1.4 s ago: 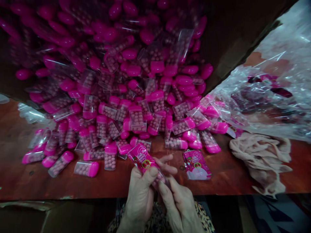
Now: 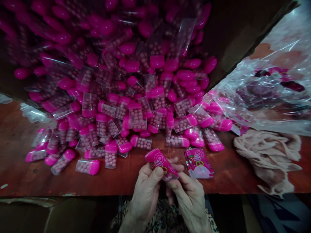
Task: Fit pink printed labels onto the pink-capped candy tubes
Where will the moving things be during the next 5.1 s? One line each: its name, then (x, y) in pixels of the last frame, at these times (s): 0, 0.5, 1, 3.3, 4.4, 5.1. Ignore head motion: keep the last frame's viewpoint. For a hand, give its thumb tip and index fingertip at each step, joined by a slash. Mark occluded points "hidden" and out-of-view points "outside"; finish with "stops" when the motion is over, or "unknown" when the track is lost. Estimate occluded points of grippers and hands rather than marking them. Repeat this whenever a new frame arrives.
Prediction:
pink-capped candy tube: (163, 166) (162, 167) (156, 170) hidden hidden hidden
pink printed label sleeve: (161, 164) (163, 167) (157, 170) hidden hidden hidden
crumpled beige cloth: (268, 156) (268, 156) (268, 156) (283, 148) (269, 155) (269, 155)
left hand: (162, 165)/(171, 164) (165, 169)/(171, 163) (153, 164)/(148, 158) (279, 176)/(291, 168) (190, 177)/(200, 182) (191, 175)/(200, 179)
right hand: (168, 177)/(161, 180) (168, 176)/(162, 175) (168, 175)/(164, 178) (297, 184)/(286, 172) (212, 164)/(212, 162) (212, 166)/(212, 165)

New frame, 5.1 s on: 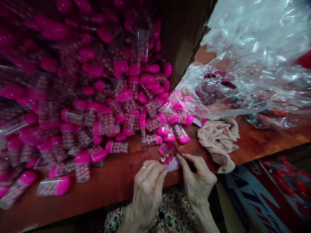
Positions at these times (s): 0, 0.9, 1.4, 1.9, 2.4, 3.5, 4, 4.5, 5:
pink printed label sleeve: (169, 156) (167, 156) (188, 151) (186, 152) (180, 158) (151, 162) (145, 163) (147, 162) (147, 166)
left hand: (162, 169)/(170, 171) (171, 162)/(171, 159) (169, 158)/(169, 145) (172, 155)/(174, 154) (182, 160)/(174, 144) (151, 153)/(149, 154) (146, 164)/(146, 160) (141, 161)/(139, 160) (134, 156)/(141, 160)
right hand: (180, 157)/(181, 156) (175, 165)/(176, 163) (192, 156)/(194, 156) (192, 155)/(194, 156) (189, 161)/(190, 161) (155, 168)/(160, 152) (156, 165)/(154, 166) (154, 167)/(153, 165) (155, 169)/(154, 172)

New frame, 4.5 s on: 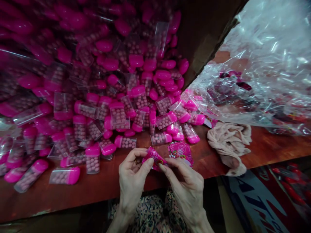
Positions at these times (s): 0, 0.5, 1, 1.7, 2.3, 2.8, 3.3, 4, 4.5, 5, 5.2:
pink-capped candy tube: (190, 133) (190, 133) (190, 133) (190, 133) (190, 132) (178, 159) (142, 173) (147, 167) (145, 171) (143, 164) (144, 164)
pink printed label sleeve: (155, 159) (155, 163) (157, 165) (149, 161) (142, 159) (128, 159) (136, 149) (139, 147) (137, 152) (131, 147) (134, 148)
left hand: (152, 157)/(150, 157) (146, 152)/(153, 157) (155, 156)/(153, 157) (146, 154)/(141, 154) (138, 152)/(134, 152) (125, 152)/(120, 151) (129, 145)/(128, 150) (131, 143)/(129, 149) (127, 148)/(128, 151) (126, 143)/(123, 150) (128, 144)/(125, 150)
right hand: (164, 165)/(163, 162) (166, 166)/(165, 169) (189, 163)/(188, 152) (185, 163)/(183, 148) (192, 136)/(193, 131) (185, 166)/(183, 154) (151, 176)/(154, 155) (136, 190)/(156, 147) (136, 185)/(156, 152) (139, 180)/(157, 149) (139, 178)/(155, 147)

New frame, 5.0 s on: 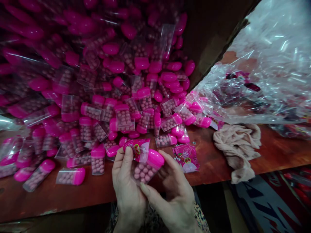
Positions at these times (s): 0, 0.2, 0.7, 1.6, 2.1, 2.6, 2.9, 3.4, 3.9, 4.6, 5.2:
pink-capped candy tube: (149, 167) (150, 166) (176, 165) (169, 167) (168, 167) (170, 167) (172, 170) (172, 169) (170, 169) (170, 166) (174, 170)
pink printed label sleeve: (137, 150) (140, 150) (144, 154) (149, 155) (148, 154) (150, 154) (154, 155) (154, 154) (155, 152) (157, 149) (159, 153)
left hand: (131, 146)/(128, 152) (134, 146)/(131, 152) (137, 150)/(131, 149) (143, 147)/(147, 147) (144, 144)/(149, 143) (146, 144)/(153, 143) (151, 147)/(156, 144) (154, 147)/(156, 145) (155, 150)/(147, 140) (170, 159)/(164, 151) (171, 163)/(174, 165)
right hand: (145, 184)/(163, 153) (145, 181)/(161, 150) (175, 165)/(180, 146) (164, 168)/(168, 149) (165, 169)/(168, 149) (165, 169)/(170, 151) (166, 173)/(170, 157) (172, 172)/(170, 154) (170, 172)/(173, 147) (168, 172)/(174, 148) (171, 176)/(178, 148)

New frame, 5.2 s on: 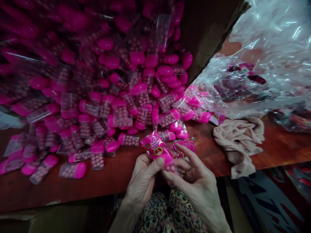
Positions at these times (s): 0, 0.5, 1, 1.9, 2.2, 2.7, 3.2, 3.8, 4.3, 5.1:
pink-capped candy tube: (169, 164) (157, 161) (149, 162) (148, 164) (153, 160) (152, 165) (154, 158) (154, 158) (151, 157) (156, 160)
pink printed label sleeve: (155, 148) (146, 143) (140, 144) (139, 144) (144, 148) (147, 153) (149, 150) (148, 150) (146, 151) (154, 157)
left hand: (166, 157)/(170, 160) (154, 148)/(159, 152) (137, 148)/(149, 154) (144, 152)/(151, 154) (145, 157)/(152, 157) (149, 154)/(153, 160) (145, 150)/(151, 152) (148, 151)/(150, 149) (152, 155)/(149, 151) (160, 162)/(156, 155)
right hand: (167, 170)/(175, 143) (162, 181)/(169, 150) (158, 178)/(159, 161) (154, 179)/(158, 162) (157, 175)/(162, 158) (153, 177)/(159, 156) (158, 169)/(162, 151) (157, 170)/(160, 151) (156, 168)/(157, 155) (158, 173)/(163, 163)

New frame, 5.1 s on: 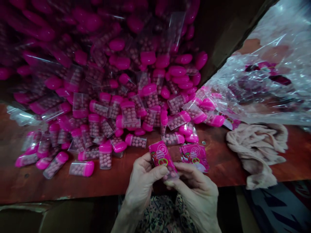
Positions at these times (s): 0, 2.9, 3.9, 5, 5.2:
pink printed label sleeve: (195, 158) (195, 158) (193, 157) (199, 158) (208, 159)
crumpled beige cloth: (257, 149) (271, 142) (263, 150) stops
left hand: (170, 167)/(165, 158) (253, 172)/(271, 158) (190, 176)/(199, 177) (205, 161)/(201, 161) (201, 161)/(199, 151)
right hand: (167, 178)/(172, 167) (264, 175)/(272, 161) (206, 163)/(202, 158) (209, 169)/(211, 162) (221, 168)/(222, 165)

